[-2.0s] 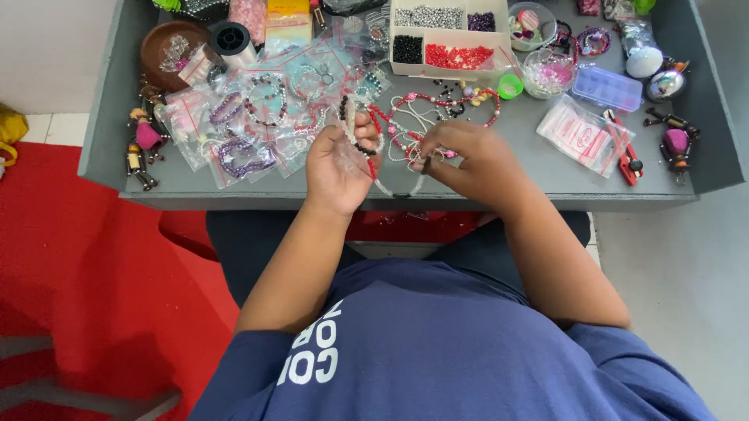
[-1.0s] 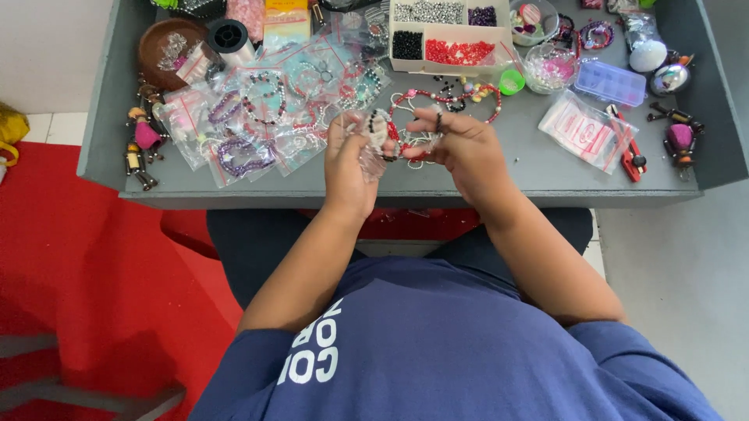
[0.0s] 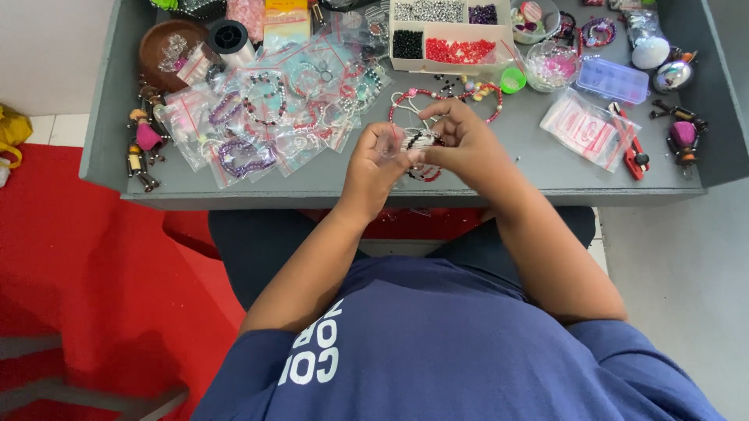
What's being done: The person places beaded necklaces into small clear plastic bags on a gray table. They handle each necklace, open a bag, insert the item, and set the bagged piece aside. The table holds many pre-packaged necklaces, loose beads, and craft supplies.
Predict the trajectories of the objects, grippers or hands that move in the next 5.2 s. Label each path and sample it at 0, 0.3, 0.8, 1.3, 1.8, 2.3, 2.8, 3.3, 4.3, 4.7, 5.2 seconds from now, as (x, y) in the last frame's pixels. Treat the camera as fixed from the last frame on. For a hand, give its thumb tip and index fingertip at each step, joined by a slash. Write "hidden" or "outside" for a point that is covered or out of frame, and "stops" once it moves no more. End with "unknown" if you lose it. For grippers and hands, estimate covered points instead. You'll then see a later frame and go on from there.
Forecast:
red, black and white beaded necklace: (419, 147) (425, 151) (434, 149) (437, 157) (434, 158) (446, 159) (449, 158) (437, 156) (433, 173) (411, 124) (413, 117)
small clear zip bag: (392, 150) (393, 152) (399, 164) (417, 189) (411, 199) (417, 202) (413, 198) (416, 199) (409, 206) (411, 171) (419, 167)
left hand: (420, 151)/(398, 140) (410, 141)/(396, 139) (402, 138)/(408, 137) (421, 167)/(419, 161) (418, 162)/(417, 164) (424, 174)/(426, 162) (423, 176)/(426, 164) (428, 175)/(424, 157) (429, 178)/(425, 164) (400, 133)/(391, 128) (413, 140)/(400, 133)
right hand: (424, 156)/(422, 115) (429, 142)/(428, 112) (428, 145)/(426, 125) (434, 155)/(419, 136) (420, 175)/(410, 143) (433, 157)/(425, 136) (441, 158)/(434, 139) (440, 159)/(422, 133) (429, 178)/(411, 129) (436, 155)/(433, 90) (435, 122)/(437, 117)

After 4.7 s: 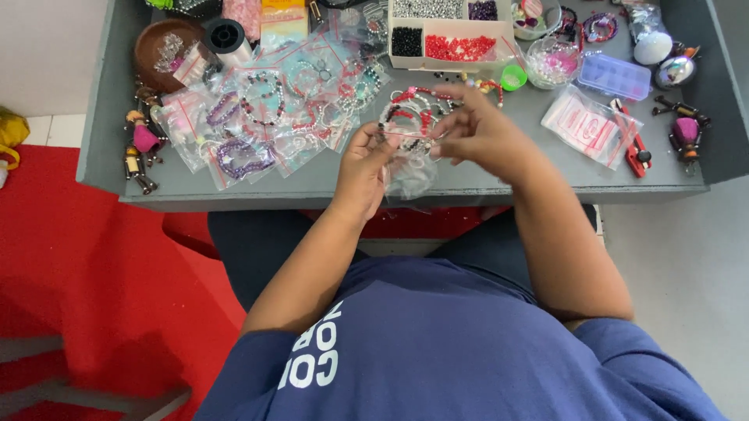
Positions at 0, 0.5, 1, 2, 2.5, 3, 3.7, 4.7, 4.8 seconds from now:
red, black and white beaded necklace: (411, 124) (413, 117) (417, 125) (417, 161) (414, 175) (420, 167) (419, 177) (426, 170) (427, 169)
small clear zip bag: (411, 171) (419, 167) (418, 175) (414, 167) (413, 170) (419, 162) (418, 168) (423, 164) (424, 163)
left hand: (400, 133)/(391, 128) (413, 140)/(400, 132) (408, 156)/(392, 105) (406, 152)/(400, 128) (410, 155)/(406, 124) (400, 131)/(408, 134) (405, 136)/(410, 135) (417, 132)/(424, 130) (412, 131)/(421, 128)
right hand: (436, 154)/(433, 89) (436, 122)/(438, 117) (444, 133)/(443, 89) (444, 135)/(438, 121) (432, 158)/(428, 153) (436, 148)/(428, 135) (432, 160)/(415, 145) (433, 147)/(428, 139) (433, 146)/(428, 140)

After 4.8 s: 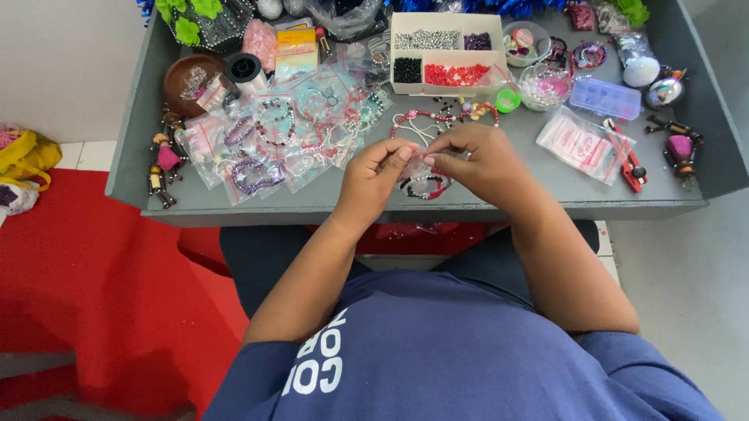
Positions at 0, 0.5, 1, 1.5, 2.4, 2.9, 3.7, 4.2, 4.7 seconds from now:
red, black and white beaded necklace: (425, 182) (423, 184) (382, 178) (348, 94) (344, 85) stops
small clear zip bag: (423, 177) (418, 183) (383, 170) (344, 87) (342, 81) stops
pack of empty zip bags: (584, 145) (584, 145) (584, 145) (584, 145) (584, 145) (579, 146) (565, 105) (438, 150) (442, 159)
left hand: (410, 146)/(419, 145) (413, 164)/(413, 167) (351, 148)/(358, 157) (314, 82)/(317, 83) (381, 153)/(390, 151) (386, 153)/(396, 152) (379, 146)/(384, 139) (419, 148)/(420, 138) (422, 157)/(422, 146)
right hand: (430, 160)/(425, 155) (421, 169)/(417, 170) (451, 164)/(448, 160) (520, 139)/(522, 139) (573, 103)/(574, 110) (618, 152)/(631, 164) (600, 103)/(599, 100) (486, 124)/(469, 121) (469, 152)/(471, 124)

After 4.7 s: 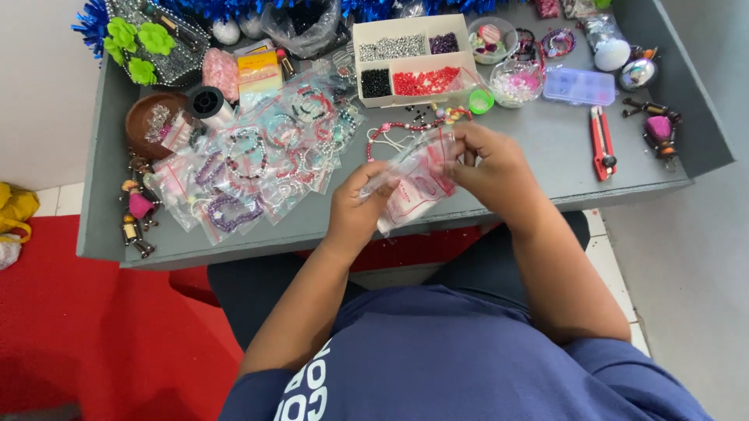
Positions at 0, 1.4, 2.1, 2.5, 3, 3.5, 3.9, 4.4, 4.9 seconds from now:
pack of empty zip bags: (415, 182) (434, 181) (539, 150) stops
small clear zip bag: hidden hidden hidden hidden (570, 123) (395, 195) (400, 205) (396, 196) (394, 190)
left hand: (396, 179)/(395, 167) (401, 183)/(400, 171) (388, 182)/(396, 174) (355, 175)/(362, 172) (354, 177)/(362, 173) (408, 203)/(401, 194) (398, 206)/(399, 214) (379, 201)/(375, 210) (382, 198)/(382, 205)
right hand: (443, 169)/(441, 141) (481, 162)/(471, 147) (590, 154)/(599, 138) (594, 112)/(615, 94) (582, 109)/(580, 115) (394, 195)/(396, 191) (404, 200)/(402, 201) (414, 192)/(421, 193) (407, 200)/(401, 199)

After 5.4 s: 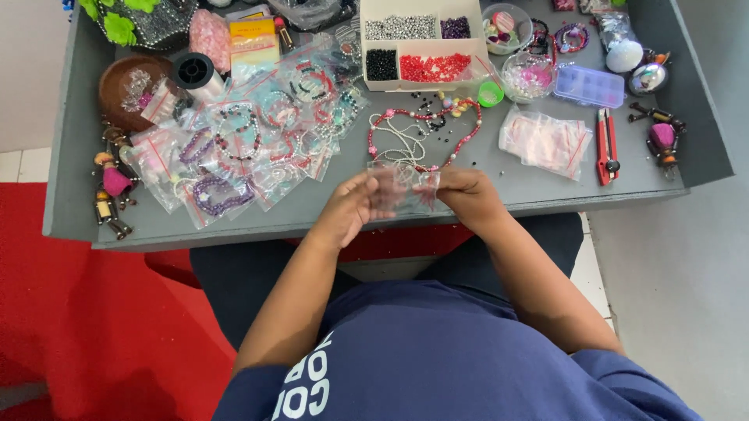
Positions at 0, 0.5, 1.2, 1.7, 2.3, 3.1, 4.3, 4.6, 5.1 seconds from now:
small clear zip bag: (404, 192) (408, 183) (384, 168) (391, 165) (386, 153) (370, 173) (425, 192) (393, 181) (389, 163)
purple beaded necklace: (571, 39) (571, 39) (571, 39) (586, 28) (446, 106) (395, 136) (422, 217) (407, 208) (426, 178)
left hand: (376, 179)/(392, 172) (397, 188)/(400, 187) (362, 168)/(370, 179) (368, 166)/(378, 176) (363, 162)/(373, 164) (359, 183)/(377, 146) (393, 185)/(409, 180) (384, 176)/(393, 187) (376, 169)/(382, 191)
right hand: (433, 191)/(423, 186) (423, 196)/(422, 173) (594, 20)/(601, 19) (597, 12)/(600, 23) (460, 96)/(456, 84) (405, 121)/(405, 124) (426, 182)/(435, 184) (400, 205)/(394, 193) (432, 176)/(433, 160)

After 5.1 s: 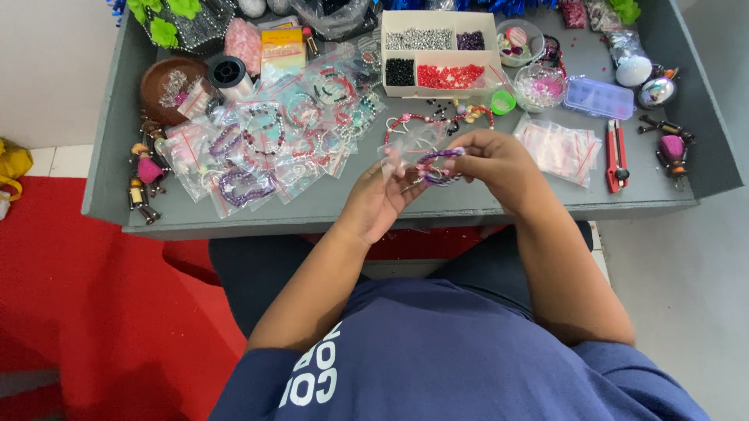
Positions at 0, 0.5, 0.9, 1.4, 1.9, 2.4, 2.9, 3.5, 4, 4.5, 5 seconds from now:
small clear zip bag: (406, 152) (420, 159) (412, 158) (420, 160) (421, 171) (430, 192) (419, 188) (420, 187) (430, 224) (424, 217) (421, 205)
purple beaded necklace: (440, 167) (479, 153) (471, 165) (470, 161) (462, 162) (447, 172) (436, 169) (447, 172) (444, 192) (440, 193) (426, 194)
left hand: (393, 158)/(398, 179) (402, 163)/(409, 170) (390, 156)/(397, 171) (397, 165)/(401, 182) (404, 180)/(402, 143) (433, 189)/(429, 197) (412, 181)/(419, 203) (437, 193)/(437, 173) (444, 200)/(446, 201) (439, 190)/(441, 197) (432, 179)/(432, 186)
right hand: (447, 165)/(448, 150) (477, 143)/(481, 129) (473, 160)/(473, 144) (459, 154)/(455, 141) (453, 161)/(448, 153) (447, 176)/(439, 165) (442, 179)/(426, 147) (445, 176)/(435, 155) (450, 176)/(436, 165) (444, 170)/(435, 168) (441, 174)/(429, 157)

